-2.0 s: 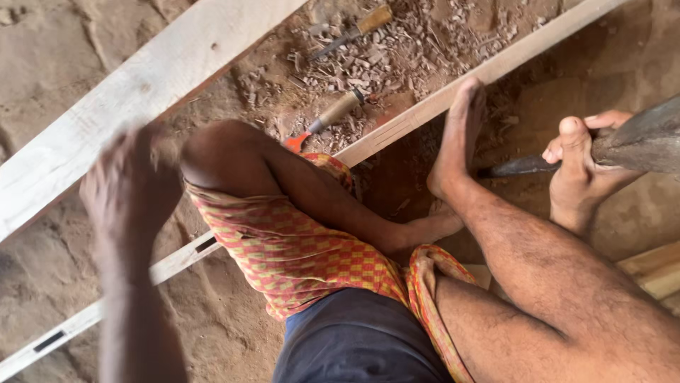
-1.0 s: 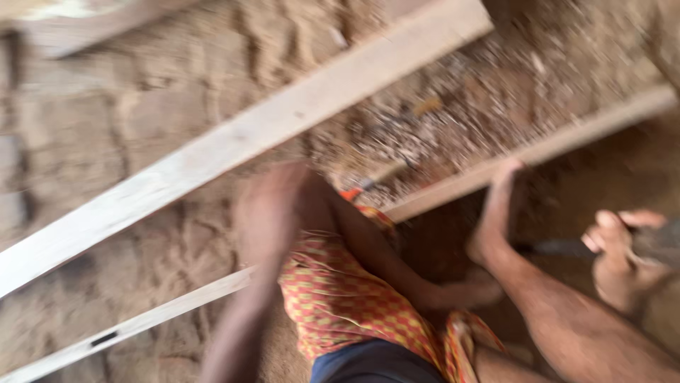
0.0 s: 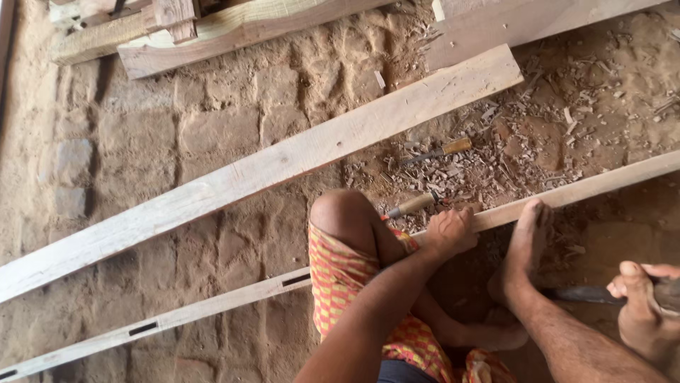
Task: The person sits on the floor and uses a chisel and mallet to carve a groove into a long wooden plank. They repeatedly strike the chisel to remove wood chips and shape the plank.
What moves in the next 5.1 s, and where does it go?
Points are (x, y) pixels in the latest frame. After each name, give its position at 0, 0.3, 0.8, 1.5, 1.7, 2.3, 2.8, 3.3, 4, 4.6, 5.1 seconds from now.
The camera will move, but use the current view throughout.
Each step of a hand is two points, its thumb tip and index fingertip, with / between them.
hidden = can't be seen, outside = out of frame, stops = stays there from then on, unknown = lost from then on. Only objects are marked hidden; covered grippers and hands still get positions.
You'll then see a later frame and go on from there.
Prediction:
chisel with yellow wooden handle: (441, 151) (441, 151) (441, 151) (454, 149) (457, 146) (481, 170) (465, 198) (489, 200) (527, 197) (543, 222) (541, 225)
metal-headed mallet with dark handle: (627, 297) (609, 292) (656, 328) (634, 306) (624, 308) (656, 346) (636, 363) (627, 363) (653, 357) (637, 353) (633, 349)
long narrow plank with mortise slots: (423, 238) (418, 235) (422, 229) (445, 215) stops
left hand: (470, 230)/(469, 215) (466, 229)/(459, 227) (491, 247)/(476, 216) (434, 162)/(436, 150) (447, 155)/(446, 148) (497, 147)/(496, 154) (463, 172)/(464, 186) (491, 187)/(491, 180) (538, 235)/(534, 229) (574, 265)/(553, 250) (574, 265)/(556, 249)
right hand: (537, 204)/(541, 202) (535, 201)/(526, 205) (538, 209)/(543, 213) (534, 197)/(544, 204) (535, 200)/(548, 209) (621, 321)/(638, 311) (534, 271)/(548, 266) (517, 258)/(526, 253) (596, 308)/(595, 303) (664, 368)/(668, 366) (659, 365)/(661, 362)

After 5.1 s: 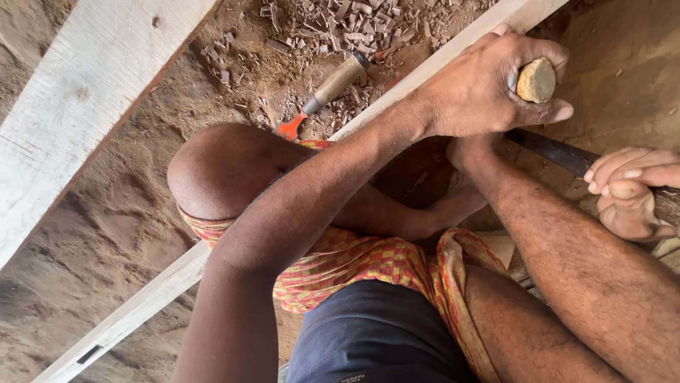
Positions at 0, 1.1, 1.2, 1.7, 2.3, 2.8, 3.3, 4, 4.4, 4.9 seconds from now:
chisel with yellow wooden handle: (534, 81) (504, 86) (500, 91) (498, 90) (492, 143) (475, 153) (538, 111) (501, 91) (504, 87) (508, 95)
metal-headed mallet with dark handle: (600, 170) (646, 146) (622, 164) outside (655, 167) (632, 186) (605, 187) (583, 170) (585, 169) (602, 164)
left hand: (567, 117)/(540, 94) (513, 119)/(530, 83) (505, 123)/(519, 91) (502, 120)/(519, 92) (481, 154)/(513, 133) (479, 179)/(500, 158) (535, 163)/(550, 115) (543, 133)/(504, 114) (542, 129)/(507, 110) (532, 115)/(515, 103)
right hand: (627, 183)/(627, 176) (627, 163)/(630, 156) (615, 159)/(621, 152) (461, 78)/(478, 76) (634, 142)/(674, 135) (631, 170)/(661, 167) (653, 195)/(656, 194) (637, 185)/(641, 179) (486, 113)/(498, 102) (456, 101)/(476, 81)

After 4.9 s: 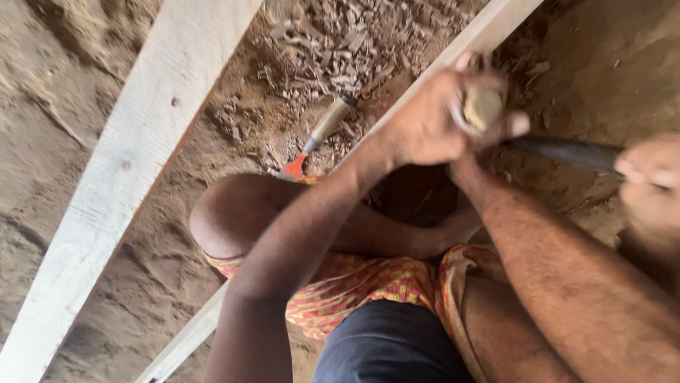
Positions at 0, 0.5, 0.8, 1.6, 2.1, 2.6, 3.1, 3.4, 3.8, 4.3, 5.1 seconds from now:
chisel with yellow wooden handle: (482, 107) (471, 107) (462, 124) (415, 130) (439, 121) (442, 115) (422, 114) (416, 143) (450, 107) (456, 102) (449, 108)
metal-headed mallet with dark handle: (606, 157) (570, 106) (637, 147) (601, 163) (602, 161) (611, 161) (586, 145) (536, 117) outside (649, 159) (604, 159)
left hand: (508, 123)/(492, 114) (493, 132)/(485, 96) (503, 142)/(496, 108) (452, 140)/(436, 137) (469, 136)/(464, 129) (477, 134)/(466, 123) (458, 134)/(444, 126) (454, 151)/(454, 117) (469, 130)/(471, 117) (471, 146)/(488, 110) (487, 127)/(472, 124)
right hand: (445, 116)/(461, 95) (478, 123)/(516, 80) (555, 152)/(578, 149) (666, 158)/(640, 173) (675, 163)/(649, 178) (661, 173)/(634, 181) (634, 148)/(624, 154) (471, 163)/(488, 118) (420, 116)/(438, 77) (566, 143)/(594, 127) (655, 153)/(679, 147)

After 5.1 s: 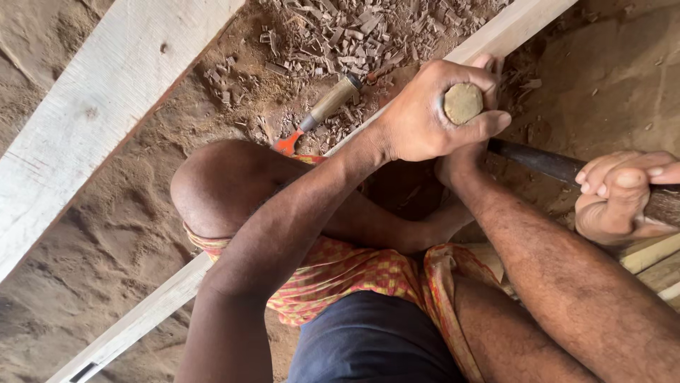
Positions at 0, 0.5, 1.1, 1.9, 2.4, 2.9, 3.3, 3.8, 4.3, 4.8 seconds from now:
chisel with yellow wooden handle: (462, 103) (468, 103) (467, 76) (460, 118) (474, 158) (308, 119) (302, 127) (282, 126) (449, 109) (478, 118)
metal-headed mallet with dark handle: (584, 173) (585, 175) (585, 167) (641, 166) (603, 181) (613, 195) (587, 197) (582, 204) (589, 202) (566, 184)
left hand: (498, 127)/(481, 122) (506, 123)/(488, 112) (504, 114)/(492, 104) (486, 144)/(488, 127) (482, 137)/(485, 124) (412, 138)/(423, 78) (389, 130)/(373, 120) (362, 125)/(375, 121) (484, 133)/(461, 121) (509, 141)/(484, 129)
right hand: (630, 173)/(650, 170) (653, 173)/(628, 189) (639, 162)/(622, 177) (440, 116)/(452, 114) (559, 167)/(584, 154) (523, 84)/(506, 73) (478, 98)/(482, 64) (473, 114)/(477, 65) (511, 97)/(476, 66) (490, 108)/(465, 84)

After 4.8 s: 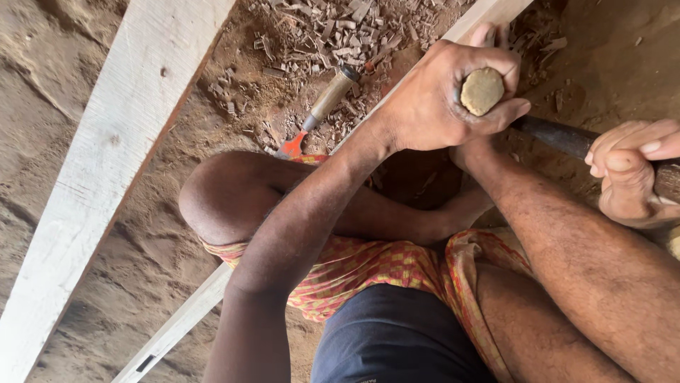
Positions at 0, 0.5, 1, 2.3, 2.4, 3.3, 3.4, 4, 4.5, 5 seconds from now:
chisel with yellow wooden handle: (481, 91) (474, 65) (490, 93) (449, 123) (462, 99) (414, 159) (476, 78) (301, 99) (281, 126) (286, 114)
metal-headed mallet with dark handle: (606, 151) (608, 151) (626, 155) (595, 90) outside (656, 154) (657, 156) (627, 153) (612, 145) (612, 156)
left hand: (519, 114)/(489, 103) (516, 86)/(499, 81) (531, 122)/(500, 108) (486, 136)/(479, 126) (480, 123)/(471, 106) (502, 122)/(491, 118) (518, 65)/(512, 39) (422, 104)/(412, 80) (396, 128)/(385, 88) (368, 106)/(375, 90)
right hand: (506, 76)/(478, 53) (482, 61)/(475, 45) (476, 77)/(471, 77) (512, 119)/(546, 78) (492, 101)/(517, 76) (613, 118)/(655, 104) (618, 121)/(659, 115) (565, 53)/(550, 50) (483, 42)/(484, 50) (489, 37)/(505, 32)

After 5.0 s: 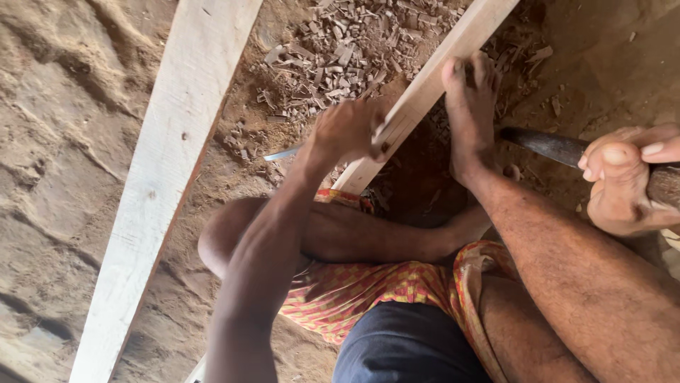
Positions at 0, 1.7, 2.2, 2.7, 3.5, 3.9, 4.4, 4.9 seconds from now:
chisel with yellow wooden handle: (292, 152) (466, 86) (477, 55) (405, 91) (332, 127) (400, 78) (373, 75) (379, 69)
metal-headed mallet with dark handle: (606, 160) hidden hidden hidden (575, 127) (647, 132) (612, 134) (593, 137)
left hand: (365, 135)/(371, 120) (477, 107)/(490, 80) (495, 93)/(499, 61) (485, 71)/(493, 27) (402, 101)/(404, 92) (422, 91)/(404, 83) (418, 70)/(403, 88) (421, 63)/(404, 70)
right hand: (460, 65)/(484, 52) (473, 57)/(489, 39) unknown

